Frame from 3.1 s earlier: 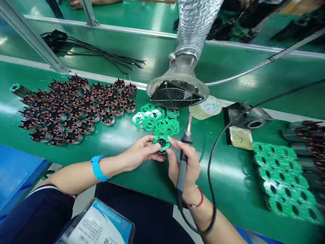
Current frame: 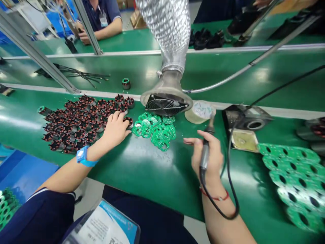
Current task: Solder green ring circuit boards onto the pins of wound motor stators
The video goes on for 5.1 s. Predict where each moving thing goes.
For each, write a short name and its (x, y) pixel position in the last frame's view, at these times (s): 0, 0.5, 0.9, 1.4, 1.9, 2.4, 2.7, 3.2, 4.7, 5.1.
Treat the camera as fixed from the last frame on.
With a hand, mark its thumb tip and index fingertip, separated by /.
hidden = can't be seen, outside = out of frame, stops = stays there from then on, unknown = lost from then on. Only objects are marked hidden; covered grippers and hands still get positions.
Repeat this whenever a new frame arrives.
soldering iron: (206, 149) (172, 146) (171, 156) (211, 186) (216, 194) (215, 195) (205, 192) (190, 173) (169, 175) (176, 174)
wound motor stator: (128, 123) (130, 147) (138, 153) (151, 155) (154, 154) (154, 156) (154, 156) (153, 158) (148, 160) (157, 162)
green ring circuit board: hidden hidden (163, 155) (166, 154) (166, 154) (166, 154) (166, 154) (170, 154) (158, 163) (161, 164)
left hand: (129, 133)/(129, 127) (129, 152)/(122, 134) (139, 160)/(142, 147) (153, 163)/(158, 150) (155, 161)/(159, 149) (154, 162)/(159, 151) (154, 162)/(160, 151) (155, 169)/(158, 153) (153, 166)/(162, 158) (159, 170)/(165, 162)
right hand: (196, 141)/(197, 134) (161, 149)/(166, 138) (160, 158)/(162, 145) (186, 169)/(186, 161) (188, 174)/(186, 170) (188, 176)/(187, 172) (184, 174)/(187, 163) (173, 160)/(179, 152) (156, 170)/(161, 155) (164, 168)/(170, 155)

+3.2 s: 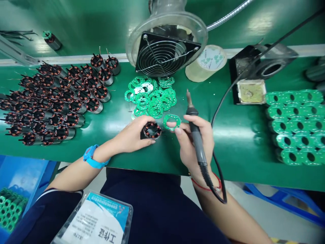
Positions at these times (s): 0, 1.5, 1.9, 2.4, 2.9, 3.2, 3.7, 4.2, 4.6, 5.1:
soldering iron: (197, 138) (172, 145) (179, 142) (181, 143) (171, 140) (170, 134) (171, 145) (197, 152) (211, 167) (164, 139)
wound motor stator: (151, 131) (151, 134) (157, 133) (156, 133) (152, 132) (155, 128) (155, 131) stops
green ring circuit board: (172, 122) (157, 134) (160, 136) (159, 133) (156, 131) (157, 128) (155, 132) stops
left hand: (154, 142)/(156, 124) (152, 140)/(161, 129) (159, 142)/(165, 132) (159, 138)/(166, 122) (155, 144)/(157, 121) (144, 131)/(141, 135) (152, 129)/(149, 132) (145, 125)/(143, 128) stops
right hand: (176, 128)/(183, 117) (155, 142)/(160, 125) (165, 139)/(171, 123) (165, 139)/(170, 129) (156, 139)/(157, 121) (152, 134)/(158, 120) (157, 138)/(153, 126) (171, 141)/(173, 129) (177, 151)/(172, 144) (154, 139)/(147, 121)

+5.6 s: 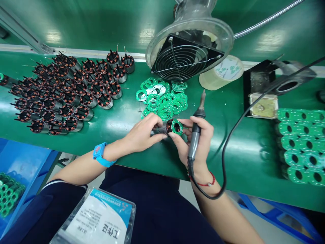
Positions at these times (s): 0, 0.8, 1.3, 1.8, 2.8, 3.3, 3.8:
soldering iron: (196, 134) (180, 138) (177, 148) (221, 163) (181, 136) (169, 145) (179, 141)
green ring circuit board: (177, 127) (164, 131) (161, 130) (163, 131) (165, 127) (164, 128) (162, 129)
left hand: (164, 135)/(160, 130) (158, 128)/(159, 131) (157, 128)/(156, 130) (153, 126)/(151, 129) (154, 132)/(156, 128) (154, 128)/(154, 129) (155, 122)/(154, 126)
right hand: (169, 134)/(190, 118) (157, 139)/(169, 122) (164, 136)/(162, 129) (192, 149)/(186, 135) (162, 135)/(170, 118) (157, 141)/(156, 130) (160, 136)/(168, 120)

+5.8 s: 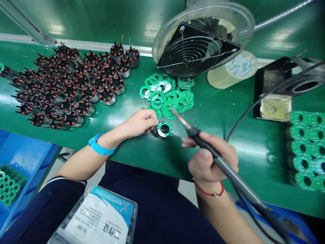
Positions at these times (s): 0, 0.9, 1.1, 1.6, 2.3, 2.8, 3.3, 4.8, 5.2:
soldering iron: (223, 165) (179, 145) (180, 142) (177, 137) (221, 102) (244, 102) (246, 114) (229, 154) (226, 152)
wound motor stator: (161, 130) (163, 132) (168, 135) (185, 148) (132, 45) (143, 13) (124, 25) stops
green ring circuit board: (165, 129) (166, 131) (172, 133) (187, 145) (132, 40) (128, 29) (122, 16) stops
wound motor stator: (118, 85) (118, 85) (118, 85) hidden hidden hidden (122, 97) (153, 120) (153, 121)
left hand: (155, 123)/(154, 125) (163, 137)/(170, 123) (163, 136)/(174, 121) (164, 133)/(169, 117) (138, 63)/(133, 49) (142, 26)/(135, 17) (126, 108)/(124, 102) (155, 127)/(162, 111) (154, 126)/(161, 113)
right hand: (195, 146)/(196, 132) (169, 136)/(174, 122) (162, 136)/(174, 119) (164, 130)/(171, 116) (215, 89)/(221, 74) (235, 90)/(238, 76) (224, 104)/(236, 93) (194, 137)/(190, 134) (193, 136)/(190, 134)

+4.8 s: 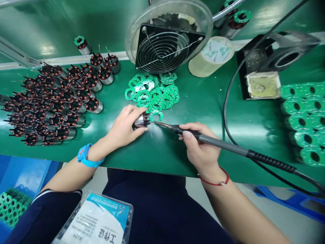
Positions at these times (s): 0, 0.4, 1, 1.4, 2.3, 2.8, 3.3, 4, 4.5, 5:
soldering iron: (218, 143) (215, 141) (213, 145) (202, 152) (176, 137) (182, 134) (158, 117) (173, 131) (178, 136) (169, 126)
wound motor stator: (141, 121) (141, 122) (142, 122) (143, 122) (147, 130) (147, 130) (144, 123) (152, 126) (152, 126) (148, 126)
green ring circuit board: (156, 117) (156, 117) (156, 117) (156, 117) (164, 127) (168, 133) (154, 119) (156, 124) (155, 123) (154, 122)
left hand: (145, 127)/(148, 111) (144, 127)/(148, 112) (144, 127)/(148, 114) (144, 127)/(147, 114) (149, 137)/(153, 125) (140, 129)/(149, 126) (146, 127)/(153, 119) (157, 130)/(162, 119) (156, 130)/(161, 111) (149, 135)/(151, 115)
right hand: (182, 131)/(178, 129) (182, 131)/(179, 128) (180, 134)/(178, 131) (173, 136)/(174, 126) (156, 132)/(161, 116) (159, 137)/(168, 118) (150, 121)/(145, 111) (162, 129)/(165, 111) (162, 131)/(167, 115) (155, 131)/(154, 113)

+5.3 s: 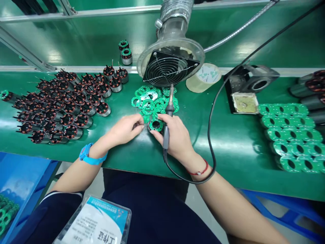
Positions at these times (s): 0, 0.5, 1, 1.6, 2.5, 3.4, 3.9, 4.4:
soldering iron: (168, 125) (167, 136) (206, 145) (208, 145) (168, 130) (167, 141) (180, 142) (197, 143)
left hand: (144, 127)/(143, 128) (153, 125)/(149, 126) (147, 123)/(145, 125) (146, 123)/(146, 126) (147, 124)/(146, 122) (147, 124)/(146, 126) (144, 123)/(145, 125) (144, 123)/(144, 125)
right hand: (151, 130)/(155, 116) (155, 133)/(153, 121) (181, 137)/(175, 126) (184, 139)/(176, 133) (155, 133)/(155, 115) (157, 132)/(151, 121) unknown

